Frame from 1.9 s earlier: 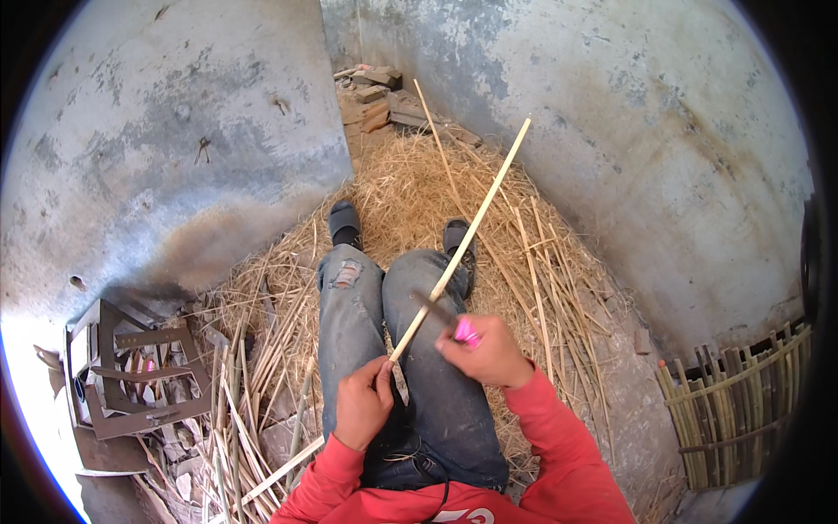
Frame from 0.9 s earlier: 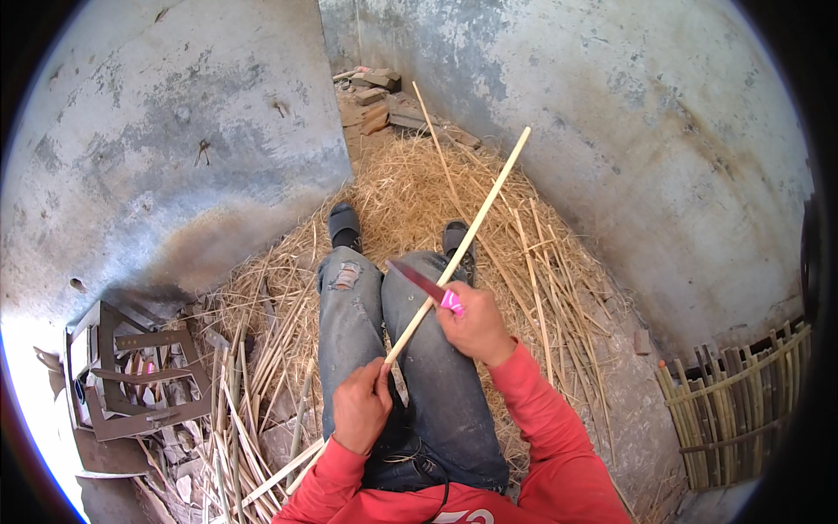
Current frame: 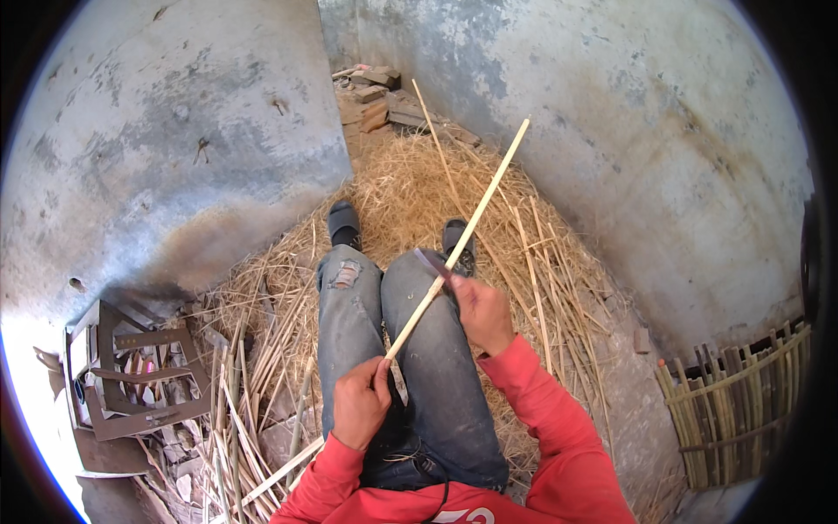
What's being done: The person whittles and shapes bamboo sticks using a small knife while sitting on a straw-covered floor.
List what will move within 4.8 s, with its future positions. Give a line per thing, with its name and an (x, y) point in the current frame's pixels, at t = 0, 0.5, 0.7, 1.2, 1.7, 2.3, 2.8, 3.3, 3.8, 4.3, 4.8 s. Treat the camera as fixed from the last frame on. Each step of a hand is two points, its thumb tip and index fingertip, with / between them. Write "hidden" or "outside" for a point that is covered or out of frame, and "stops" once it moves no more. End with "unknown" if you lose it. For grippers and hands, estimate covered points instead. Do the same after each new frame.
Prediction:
long pale bamboo strip: (423, 307) (424, 305) (426, 304) (424, 305) (425, 305) (417, 318) (418, 315) (421, 311) (422, 309) (422, 305) (411, 323)
small knife with pink handle: (446, 275) (439, 290) (444, 280) (442, 279) (441, 280) (444, 279) (439, 297) (449, 272) (437, 288) (460, 264) (455, 254)
left hand: (384, 364)/(384, 363) (388, 359)/(390, 363) (390, 359)/(392, 361) (388, 360)/(386, 358) (390, 358)/(388, 356) (320, 431)/(323, 431) (336, 421)/(343, 427) (345, 417)/(360, 431) (354, 411)/(373, 432) (327, 439)/(341, 447) (352, 418)/(345, 392)
right hand: (451, 285)/(459, 306) (448, 284)/(455, 302) (445, 289)/(454, 305) (457, 277)/(464, 296) (455, 282)/(459, 300) (456, 284)/(460, 303) (447, 299)/(449, 311) (451, 284)/(458, 303) (444, 295)/(462, 311) (436, 276)/(461, 280) (454, 260)/(467, 275)

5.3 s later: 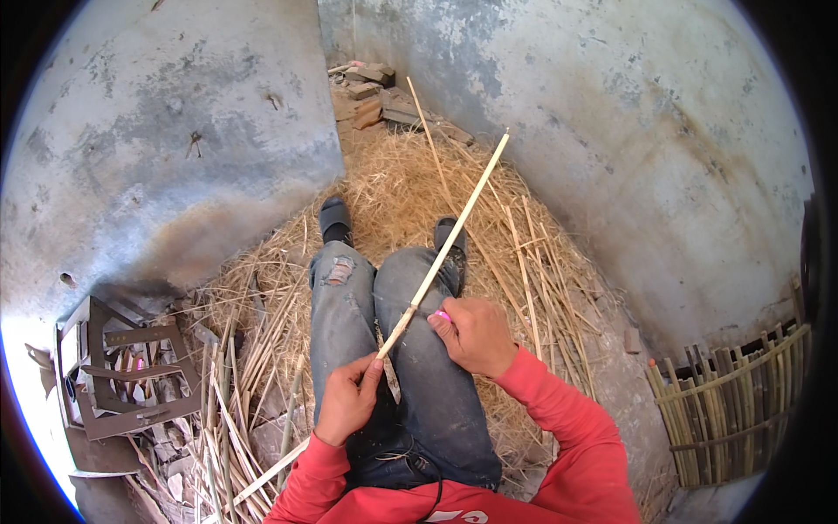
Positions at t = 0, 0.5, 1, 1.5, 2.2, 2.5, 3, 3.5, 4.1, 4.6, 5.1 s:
long pale bamboo strip: (411, 310) (400, 318) (386, 336) (398, 319) (383, 334) (403, 322) (384, 341) (388, 339) (379, 347) stops
small knife with pink handle: (435, 313) (418, 295) (470, 248) (429, 285) (479, 238) (415, 326) (488, 214) (469, 251) (549, 203) (428, 290) (497, 204)
left hand: (379, 362)/(381, 357) (359, 385)/(359, 378) (342, 406)/(346, 402) (372, 371)/(379, 370) (332, 415)/(330, 406) (370, 371)/(368, 361) (329, 424)/(325, 414) (326, 420)/(325, 416) (305, 441)/(308, 434) (316, 434)/(324, 430) (312, 438)/(321, 434)
right hand: (431, 321)/(451, 320) (429, 296)/(452, 301) (468, 249)/(483, 266) (430, 291)/(456, 296) (472, 232)/(484, 258) (415, 338)/(445, 339) (490, 221)/(504, 236) (461, 253)/(477, 268) (541, 193)/(545, 215) (432, 291)/(453, 298) (503, 209)/(508, 238)

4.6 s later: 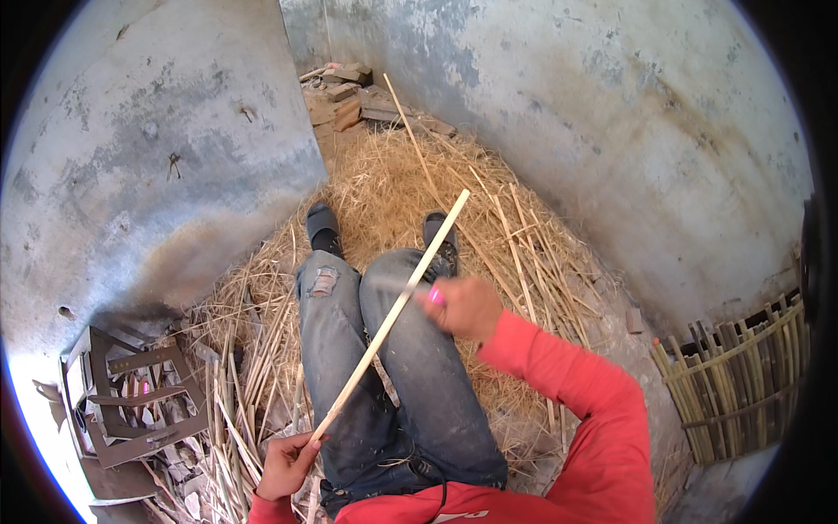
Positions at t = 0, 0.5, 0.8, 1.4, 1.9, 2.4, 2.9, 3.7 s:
long pale bamboo strip: (372, 351) (375, 348) (391, 329) (395, 313) (385, 337) (384, 330) (400, 321) (392, 324)
small knife with pink handle: (419, 292) (483, 197) (445, 274) (410, 300) (513, 179) (474, 193) (401, 317) (433, 261)
left hand: (319, 444)/(327, 440) (316, 448)/(324, 443) (345, 417)/(353, 413) (359, 389)/(372, 387) (329, 440)/(345, 440) (338, 405)/(346, 403) (368, 383)/(381, 384) (359, 392)/(373, 391)
right hand: (422, 293)/(445, 297) (489, 202)/(498, 231) (439, 277)/(466, 291) (410, 303)/(439, 302) (506, 179)/(509, 195) (481, 195)/(482, 215) (416, 309)/(420, 319) (443, 262)/(452, 285)

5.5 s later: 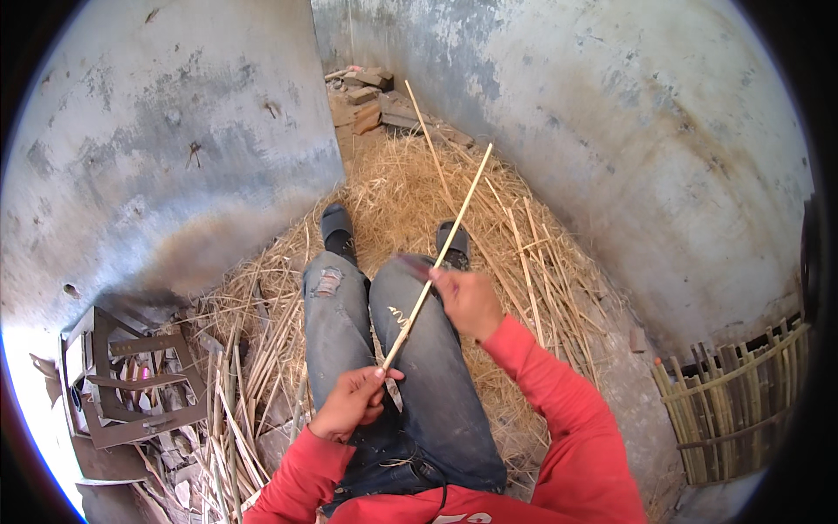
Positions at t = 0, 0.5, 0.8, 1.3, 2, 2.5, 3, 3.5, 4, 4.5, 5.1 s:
long pale bamboo strip: (409, 326) (411, 314) (405, 317) (406, 314) (399, 292) (412, 331) stops
small knife with pink handle: (427, 271) (453, 249) (420, 291) (437, 284) (444, 301) (469, 227) (458, 236) (447, 256) (496, 190) (433, 260) (432, 295)
left hand: (381, 371)/(399, 379) (390, 362)/(402, 363) (389, 358)/(400, 361) (391, 359)/(402, 363) (381, 354)/(384, 349) (384, 378)/(400, 383) (379, 377)/(399, 385) (373, 374)/(395, 392) (377, 377)/(396, 388) (378, 378)/(394, 385) (382, 373)/(402, 384)
right hand: (434, 271)/(443, 291) (458, 259)/(459, 277) (426, 294)/(435, 311) (443, 292)/(447, 312) (433, 324)/(444, 328) (479, 237)/(479, 258) (459, 248)/(462, 266) (449, 274)/(464, 294) (505, 196)/(506, 216) (443, 261)/(457, 285) (445, 297)/(458, 322)

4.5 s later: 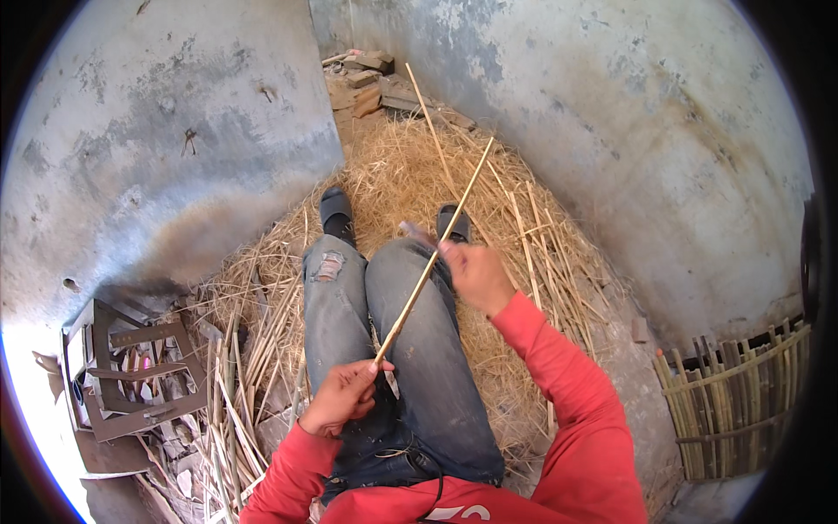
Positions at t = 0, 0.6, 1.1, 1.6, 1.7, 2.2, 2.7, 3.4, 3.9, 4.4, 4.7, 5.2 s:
long pale bamboo strip: (402, 318) (407, 318) (403, 317) (404, 319) (402, 317) (407, 310) (401, 315) (374, 333) (389, 321) (385, 317) (361, 329) (366, 324)
small knife with pink handle: (432, 244) (431, 280) (421, 295) (419, 317) (425, 315) (422, 303) (475, 259) (492, 176) (426, 268) (431, 265) (493, 192) (465, 215)
left hand: (374, 365)/(391, 373) (378, 361)/(400, 371) (376, 356)/(402, 375) (382, 355)/(405, 370) (381, 355)/(403, 369) (387, 357)/(405, 364) (373, 373)/(372, 361) (321, 400)/(320, 387) (357, 371)/(355, 357) (304, 411)/(305, 408) (254, 431)/(248, 432) (262, 419)/(259, 416)
right hand: (442, 245)/(457, 270) (444, 282)/(457, 309) (434, 303)/(448, 320) (434, 316)/(448, 336) (437, 315)/(452, 335) (410, 319)/(419, 318) (461, 270)/(471, 283) (502, 182)/(500, 198) (438, 275)/(441, 294) (447, 265)/(454, 288) (501, 192)/(500, 213) (475, 222)/(476, 244)

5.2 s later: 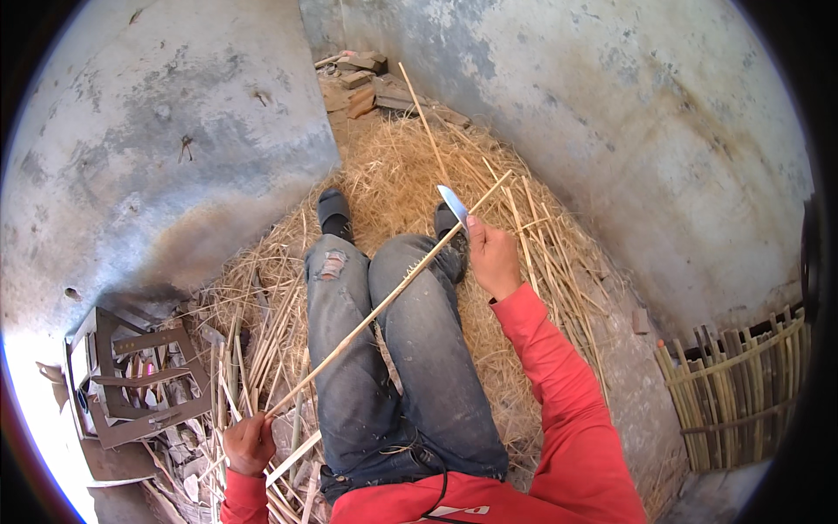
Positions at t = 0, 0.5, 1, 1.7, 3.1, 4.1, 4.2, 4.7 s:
long pale bamboo strip: (367, 322) (391, 303) (362, 327) (383, 307) (378, 316) (358, 327) (364, 324) (381, 312)
small knife with pink handle: (461, 212) (413, 276) (488, 188) (406, 271) (407, 280) (480, 206) (461, 220) (409, 277)
left hand: (266, 420)/(263, 417) (327, 374)/(322, 370) (258, 429)/(255, 429) (322, 376)/(318, 370) (303, 390)/(300, 386) (259, 416)/(255, 413) (265, 410)/(262, 406) (323, 380)/(319, 376)
right hand: (471, 219)/(474, 240) (426, 279)/(428, 291) (494, 194)/(493, 213) (420, 274)/(423, 286) (426, 282)/(433, 296) (485, 218)/(481, 197) (469, 230)/(463, 207) (421, 287)/(408, 264)

